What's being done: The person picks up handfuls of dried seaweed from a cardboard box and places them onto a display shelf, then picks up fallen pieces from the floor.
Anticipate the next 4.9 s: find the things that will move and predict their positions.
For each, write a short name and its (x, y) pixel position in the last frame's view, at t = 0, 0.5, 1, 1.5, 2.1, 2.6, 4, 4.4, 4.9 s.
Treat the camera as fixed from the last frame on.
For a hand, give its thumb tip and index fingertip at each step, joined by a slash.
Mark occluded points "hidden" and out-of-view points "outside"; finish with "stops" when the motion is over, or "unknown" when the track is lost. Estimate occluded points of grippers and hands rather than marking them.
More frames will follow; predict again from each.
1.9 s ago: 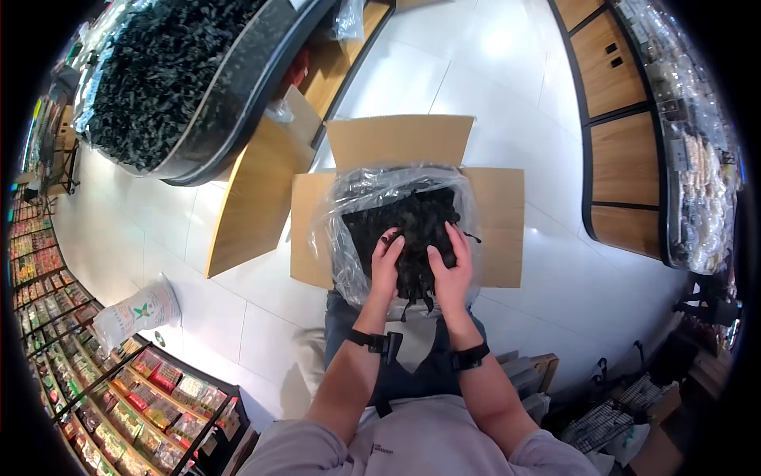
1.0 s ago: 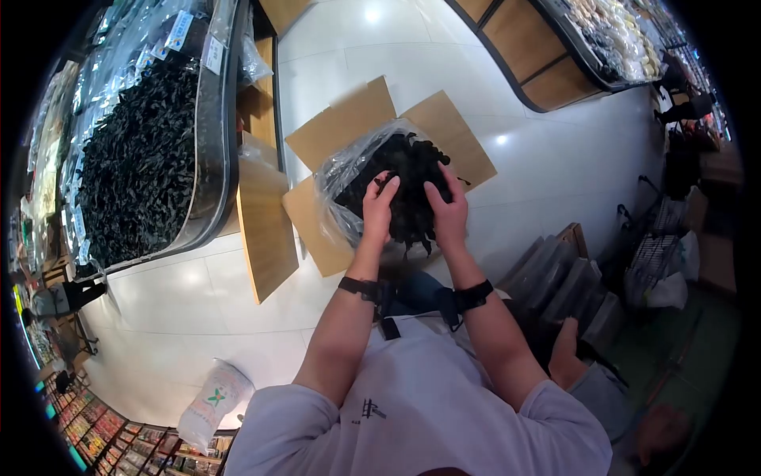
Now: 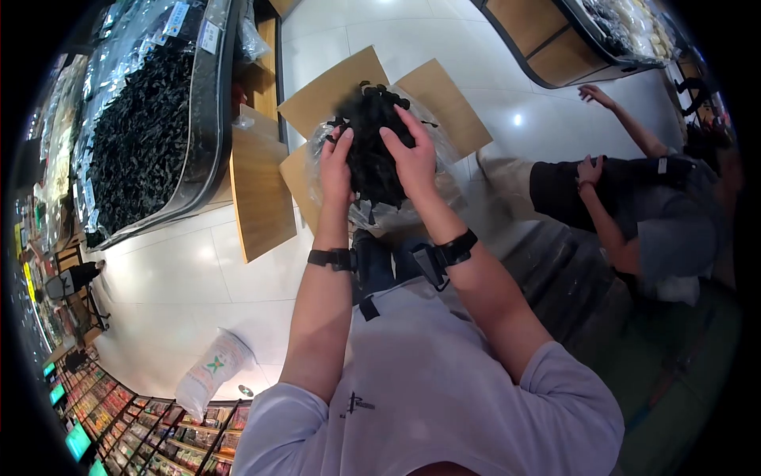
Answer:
bunch of dark dried seaweed: (372, 145) (356, 149) (214, 193) (102, 242) (75, 160) (94, 135) hidden hidden hidden
left hand: (345, 129)/(347, 122) (327, 134)/(329, 124) (187, 183)/(195, 169) (79, 234)/(85, 226) (62, 153)/(67, 150) (85, 130)/(89, 126) (92, 172)/(88, 160) (96, 191)/(87, 180) (155, 272)/(158, 264)
right hand: (382, 129)/(397, 106) (366, 132)/(379, 107) (208, 181)/(219, 147) (85, 225)/(92, 198) (65, 145)/(75, 128) (91, 126)/(99, 110) (104, 172)/(101, 155) (116, 206)/(114, 197) (224, 323)/(219, 306)

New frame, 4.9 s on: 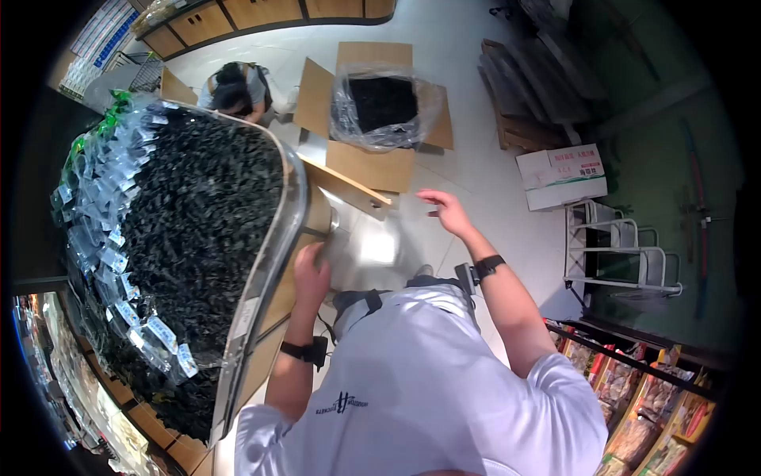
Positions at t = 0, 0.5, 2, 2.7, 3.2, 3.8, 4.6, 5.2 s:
left hand: (324, 257)/(321, 241) (424, 185)/(422, 184) (388, 142)/(386, 150) (394, 137)/(399, 142) (396, 99)/(388, 106) (363, 111)/(359, 118) (364, 114)/(362, 119) (365, 115)/(366, 121)
right hand: (437, 203)/(419, 190) (507, 207)/(498, 200) (546, 132)/(545, 138) (544, 132)/(542, 135) (494, 94)/(494, 98) (372, 84)/(370, 80) (370, 96)/(367, 92) (372, 99)/(371, 95)

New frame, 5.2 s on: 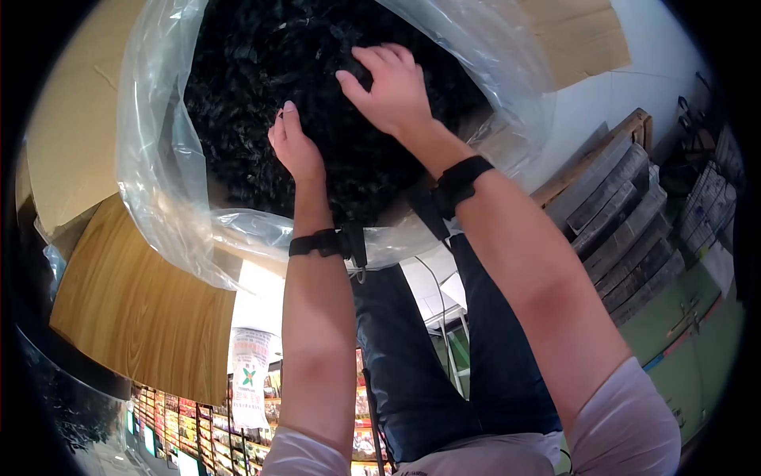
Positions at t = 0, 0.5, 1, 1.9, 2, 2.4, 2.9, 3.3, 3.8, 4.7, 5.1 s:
bunch of dark dried seaweed: (333, 125) (327, 138) (317, 128) (327, 150) (329, 160) (344, 301) outside hidden hidden hidden hidden
left hand: (287, 105)/(288, 102) (269, 131)/(289, 103) (270, 109)/(275, 92) (291, 128)/(283, 107) (296, 138)/(283, 112) (285, 294)/(265, 213) outside unknown
right hand: (340, 76)/(355, 48) (329, 108)/(340, 68) (307, 89)/(318, 65) (319, 120)/(332, 91) (326, 132)/(339, 102) (356, 292)/(378, 247) unknown

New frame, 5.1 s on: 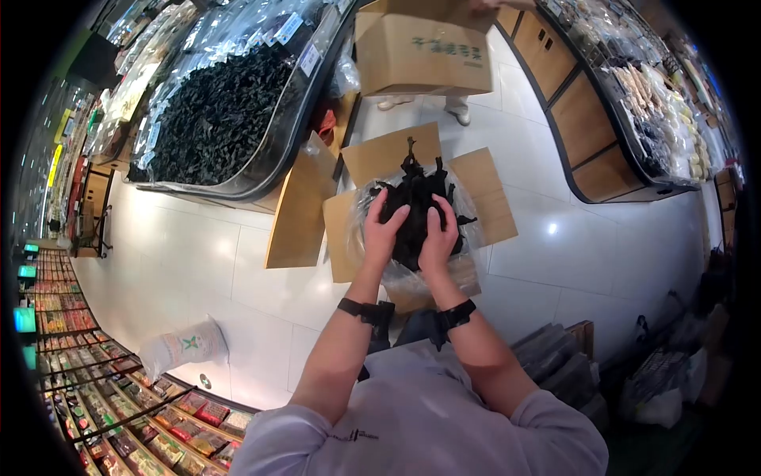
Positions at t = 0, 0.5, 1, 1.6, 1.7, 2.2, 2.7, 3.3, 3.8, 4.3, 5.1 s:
bunch of dark dried seaweed: (413, 213) (407, 219) (400, 216) (307, 208) (268, 203) (157, 177) (139, 118) (166, 80) (189, 81) (176, 85) hidden
left hand: (403, 204)/(389, 188) (397, 211)/(381, 192) (391, 216)/(370, 194) (290, 200)/(279, 176) (249, 200)/(244, 176) (136, 171)/(145, 154) (125, 107)/(134, 96) (158, 66)/(169, 62) (189, 72)/(195, 71) (174, 85)/(181, 68) (186, 115)/(191, 99)
right hand: (431, 207)/(433, 195) (425, 210)/(427, 197) (420, 214)/(419, 201) (315, 202)/(318, 185) (274, 198)/(277, 183) (152, 164)/(157, 154) (136, 100)/(142, 94) (164, 64)/(171, 63) (174, 70)/(187, 66) (171, 81)/(175, 71) (200, 110)/(198, 100)

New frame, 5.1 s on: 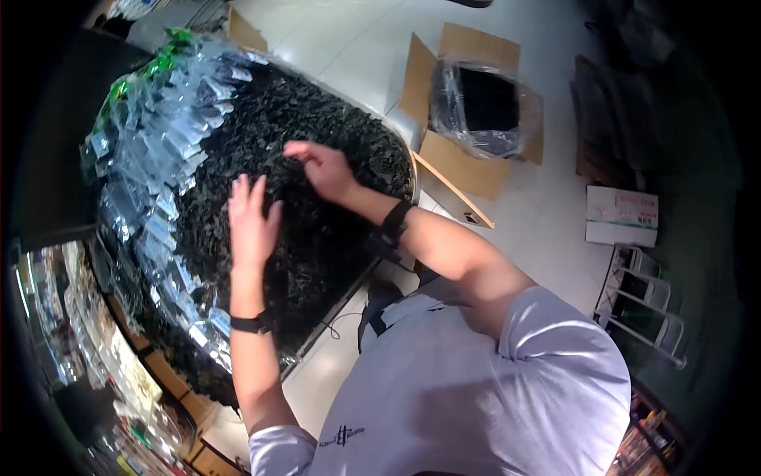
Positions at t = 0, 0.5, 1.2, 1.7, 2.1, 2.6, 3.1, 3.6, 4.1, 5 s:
left hand: (277, 200)/(261, 174) (320, 232)/(305, 205) (342, 302)/(328, 281) (368, 286)/(354, 262) (374, 270)/(354, 257) (362, 263)/(355, 258) (353, 279)/(349, 274) (362, 270)/(361, 266) (376, 263)/(374, 257) (529, 251)/(520, 245)
right hand: (306, 156)/(289, 148) (347, 180)/(342, 158) (344, 197)/(326, 174) (477, 221)/(467, 201) (582, 284)/(583, 271) (586, 306)/(585, 295) (567, 289)/(565, 280) (565, 293)/(561, 285) (568, 298)/(564, 296) (613, 274)/(605, 274)

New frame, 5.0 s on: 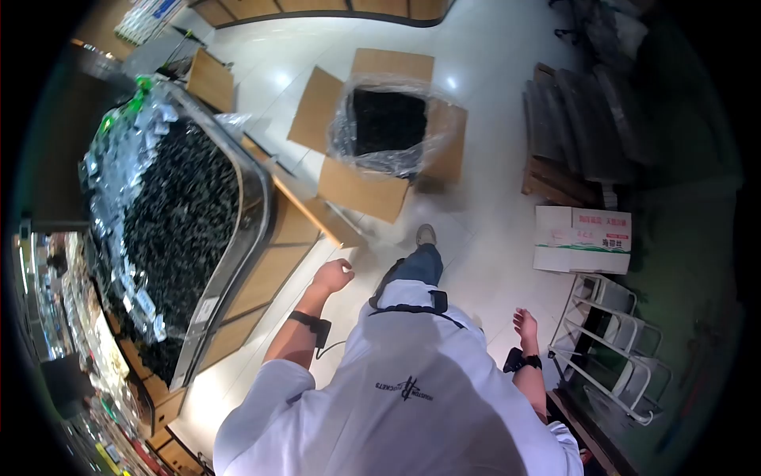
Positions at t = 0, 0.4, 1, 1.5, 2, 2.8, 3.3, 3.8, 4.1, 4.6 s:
left hand: (353, 271)/(349, 264) (412, 204)/(405, 203) (420, 164)/(410, 170) (414, 130)/(406, 140) (394, 133)/(398, 143) (394, 144)/(393, 155) (396, 146)/(395, 157) (396, 145)/(397, 153) (394, 145)/(397, 151) (393, 141)/(399, 146)
right hand: (525, 307)/(516, 307) (552, 291)/(544, 294) (552, 146)/(549, 151) (457, 49)/(458, 56) (397, 107)/(401, 107) (399, 111)/(401, 106) (399, 110)/(404, 109) (400, 110)/(402, 114) (399, 117)/(402, 119) (397, 121)/(397, 122)

